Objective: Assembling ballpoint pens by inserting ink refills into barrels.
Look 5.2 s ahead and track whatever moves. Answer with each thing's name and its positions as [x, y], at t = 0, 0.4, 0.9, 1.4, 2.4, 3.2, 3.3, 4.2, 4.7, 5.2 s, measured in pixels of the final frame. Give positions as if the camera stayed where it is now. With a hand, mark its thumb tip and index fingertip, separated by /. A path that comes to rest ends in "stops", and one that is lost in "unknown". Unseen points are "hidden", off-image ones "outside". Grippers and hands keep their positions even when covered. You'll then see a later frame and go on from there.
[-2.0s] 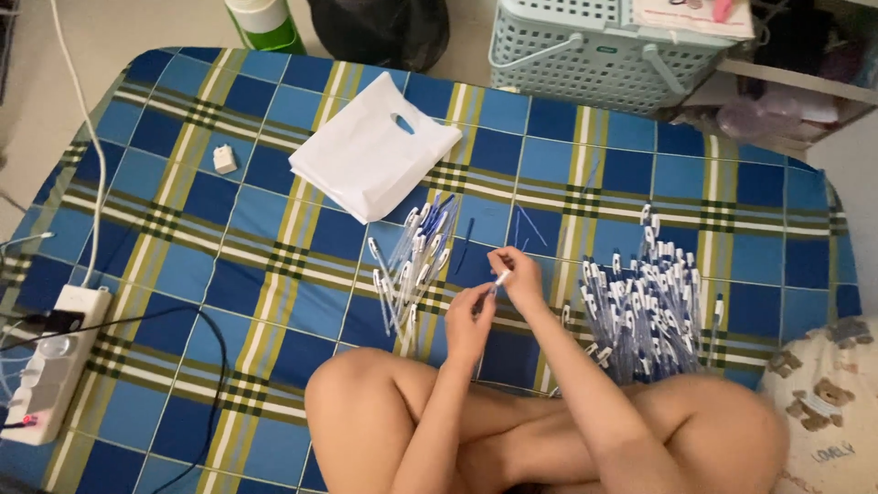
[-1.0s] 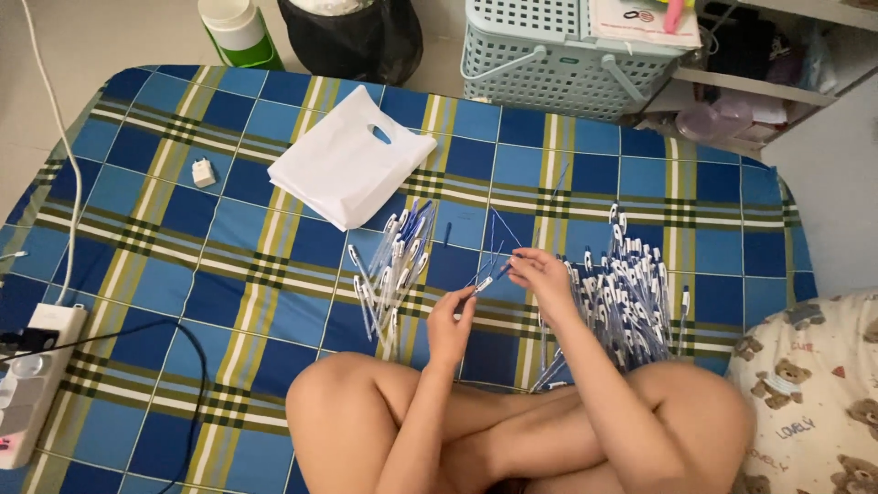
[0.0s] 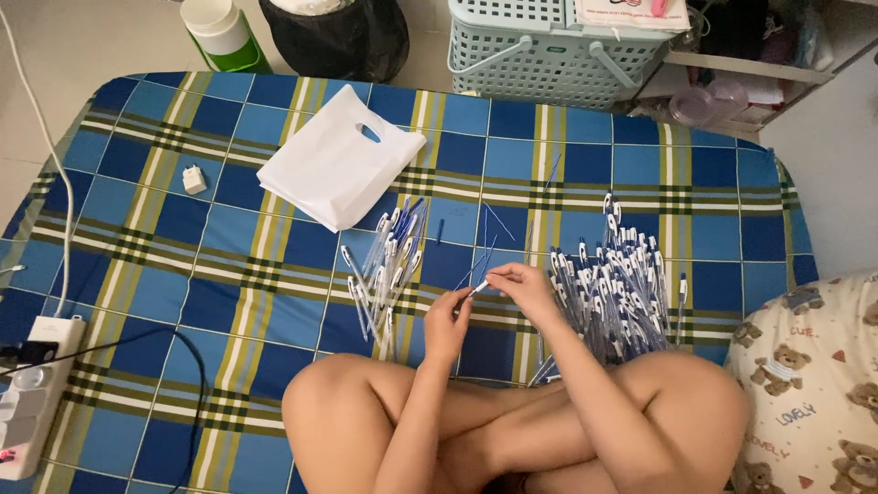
clear pen barrel with white clip: hidden hidden hidden hidden [447, 232] [459, 250] [456, 264] [460, 303] stops
thin blue ink refill: [468, 273] [468, 273] [468, 273] [462, 278] [526, 299] [520, 289] [519, 284] [496, 289] [496, 288] [486, 293]
left hand: [469, 296]/[472, 288] [470, 297]/[473, 288] [394, 313]/[389, 315] [415, 314]/[404, 298] [450, 231]/[448, 219] [469, 255]/[461, 250] [470, 269]/[469, 254] [482, 305]/[481, 296] stops
right hand: [486, 277]/[487, 272] [478, 280]/[479, 265] [577, 268]/[595, 251] [465, 272]/[474, 280] [527, 297]/[531, 284] [528, 282]/[535, 271] [527, 276]/[535, 265] [507, 280]/[517, 269] [510, 278]/[519, 267] [492, 285]/[499, 277]

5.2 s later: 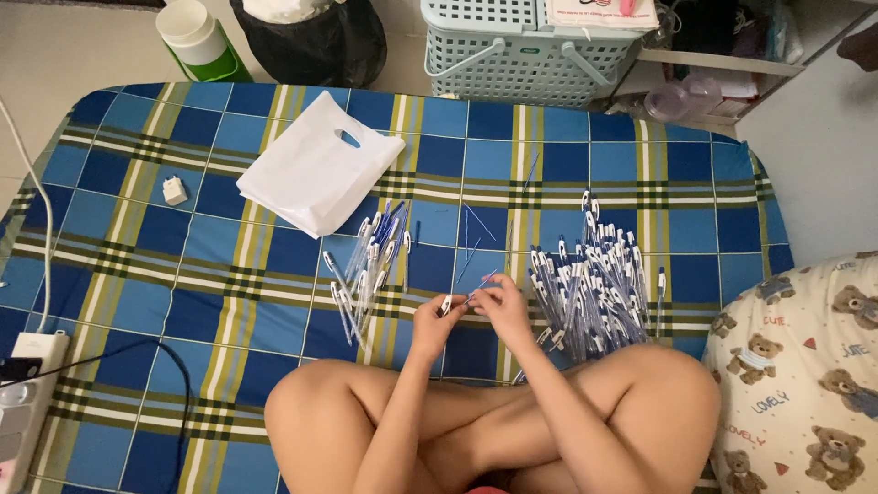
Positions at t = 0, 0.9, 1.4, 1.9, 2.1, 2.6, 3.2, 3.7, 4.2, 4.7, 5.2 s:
clear pen barrel with white clip: [446, 306] [461, 302] [449, 293] [437, 290] [436, 289] [443, 295] [447, 298] [448, 298] [490, 269] hidden hidden
blue pen plunger: [417, 231] [417, 231] [417, 231] [422, 227] [435, 234] [459, 276] [459, 282] [457, 286] hidden hidden hidden
thin blue ink refill: [469, 296] [476, 289] [456, 273] hidden hidden hidden hidden hidden hidden hidden hidden
left hand: [469, 307]/[467, 298] [464, 304]/[468, 291] [453, 292]/[455, 286] [436, 292]/[439, 280] [437, 291]/[437, 280] [443, 295]/[444, 284] [446, 299]/[451, 289] [450, 299]/[454, 288] [455, 297]/[448, 281] [379, 281]/[368, 279] [382, 271]/[381, 270]
right hand: [475, 289]/[482, 280] [480, 283]/[501, 261] [461, 260]/[458, 251] [425, 236]/[422, 221] [435, 244]/[433, 236] [467, 267]/[469, 261] [464, 276]/[463, 270] [457, 284]/[456, 280] [484, 270]/[481, 252] [537, 260]/[541, 246] [415, 214]/[421, 208]

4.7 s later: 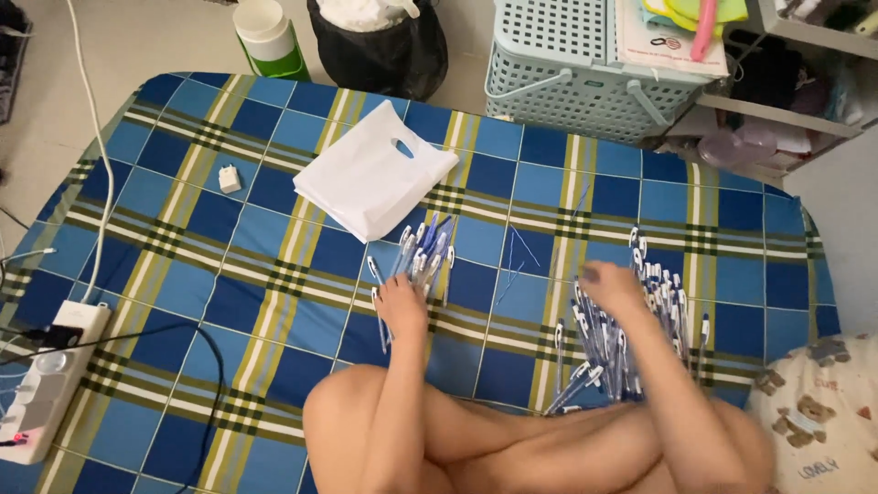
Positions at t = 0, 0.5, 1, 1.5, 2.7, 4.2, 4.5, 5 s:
thin blue ink refill: hidden [460, 221] [453, 230] hidden [479, 248] hidden hidden hidden
left hand: [415, 285]/[404, 282] [420, 276]/[420, 275] [428, 276]/[426, 273] [430, 277]/[428, 276] [437, 286]/[438, 282] [448, 279]/[446, 275] [453, 291]/[450, 287] [454, 292]/[452, 289]
right hand: [577, 284]/[581, 271] [456, 225]/[462, 219] [450, 239]/[450, 228] [454, 261]/[458, 242] [494, 232]/[499, 225] [528, 275]/[529, 262] [486, 241]/[482, 235] [450, 223]/[451, 223]

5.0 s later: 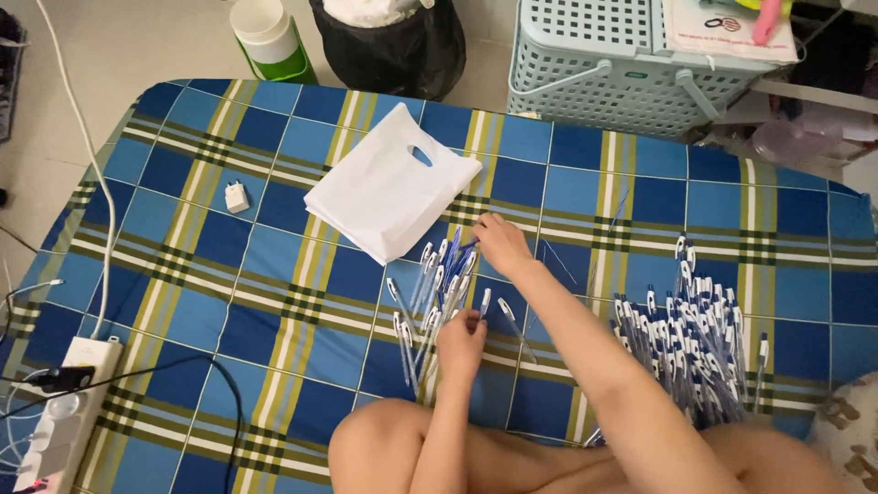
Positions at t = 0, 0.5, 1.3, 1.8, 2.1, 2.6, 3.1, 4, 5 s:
clear pen barrel with white clip: [483, 309] [497, 311] [505, 322] [519, 325] [587, 305] hidden hidden hidden hidden
clear pen barrel with white clip: hidden hidden hidden hidden hidden hidden [465, 298] [515, 257] [495, 327]
blue pen plunger: [472, 243] [529, 285] [532, 312] [531, 306] hidden hidden hidden hidden hidden
thin blue ink refill: hidden hidden hidden hidden hidden hidden hidden [556, 304] [549, 323]
left hand: [483, 322]/[480, 316] [491, 323]/[491, 316] [497, 329]/[497, 322] [517, 337]/[515, 329] [507, 330]/[501, 319] [451, 307]/[446, 297] [461, 313]/[463, 308] [505, 259]/[505, 240] [514, 337]/[514, 327]
right hand: [476, 242]/[477, 241] [537, 285]/[530, 274] [538, 311]/[538, 302] [531, 306]/[528, 296] [578, 313]/[574, 288] [579, 303]/[578, 301] [511, 262]/[508, 257] [548, 309]/[557, 293] [556, 319]/[553, 315]

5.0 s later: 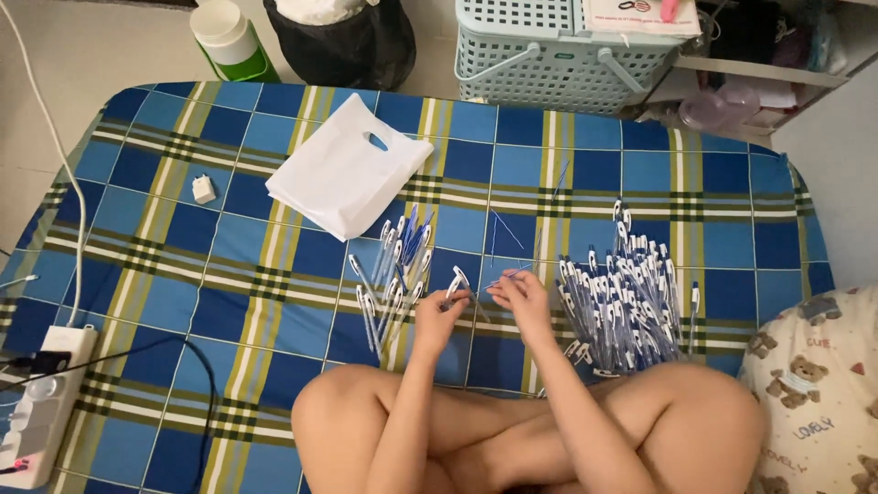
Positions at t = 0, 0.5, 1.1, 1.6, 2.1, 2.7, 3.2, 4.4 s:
clear pen barrel with white clip: [450, 292] [459, 291] [473, 294] [467, 284] [447, 272] [451, 273] [449, 275] [475, 297]
thin blue ink refill: [497, 283] [483, 295] [504, 273] [482, 264] hidden hidden hidden hidden
left hand: [468, 300]/[468, 291] [477, 299]/[473, 289] [479, 298]/[479, 286] [467, 284]/[472, 276] [450, 271]/[453, 263] [452, 274]/[454, 266] [453, 277]/[453, 268] [477, 303]/[480, 294]
right hand: [502, 278]/[501, 276] [487, 284]/[487, 286] [513, 265]/[511, 262] [481, 271]/[472, 270] [424, 240]/[417, 238] [417, 248]/[421, 245] [429, 253]/[427, 248] [503, 288]/[501, 278]

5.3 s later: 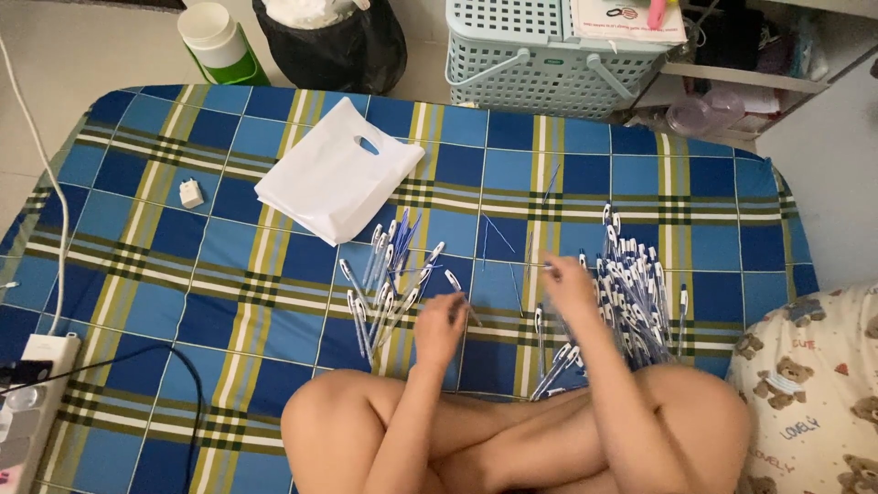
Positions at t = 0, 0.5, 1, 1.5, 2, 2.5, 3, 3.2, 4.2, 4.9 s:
clear pen barrel with white clip: hidden hidden [414, 301] [428, 295] [431, 293] [404, 280] [394, 281] [396, 280] [446, 292] hidden
blue pen plunger: hidden hidden hidden hidden hidden hidden hidden hidden [489, 279] [519, 275]
left hand: [467, 306]/[464, 296] [407, 304]/[408, 295] [411, 307]/[406, 307] [427, 302]/[426, 292] [431, 299]/[429, 288] [406, 283]/[405, 272] [398, 281]/[394, 273] [405, 284]/[391, 272] [451, 297]/[453, 283] [449, 280]/[456, 274]
right hand: [542, 279]/[538, 260] [485, 285]/[481, 279] [431, 286]/[434, 287] [440, 273]/[458, 255] [434, 275]/[443, 262] [421, 249]/[409, 246] [414, 254]/[413, 259] [418, 261]/[418, 259] [499, 288]/[488, 282] [511, 274]/[514, 279]

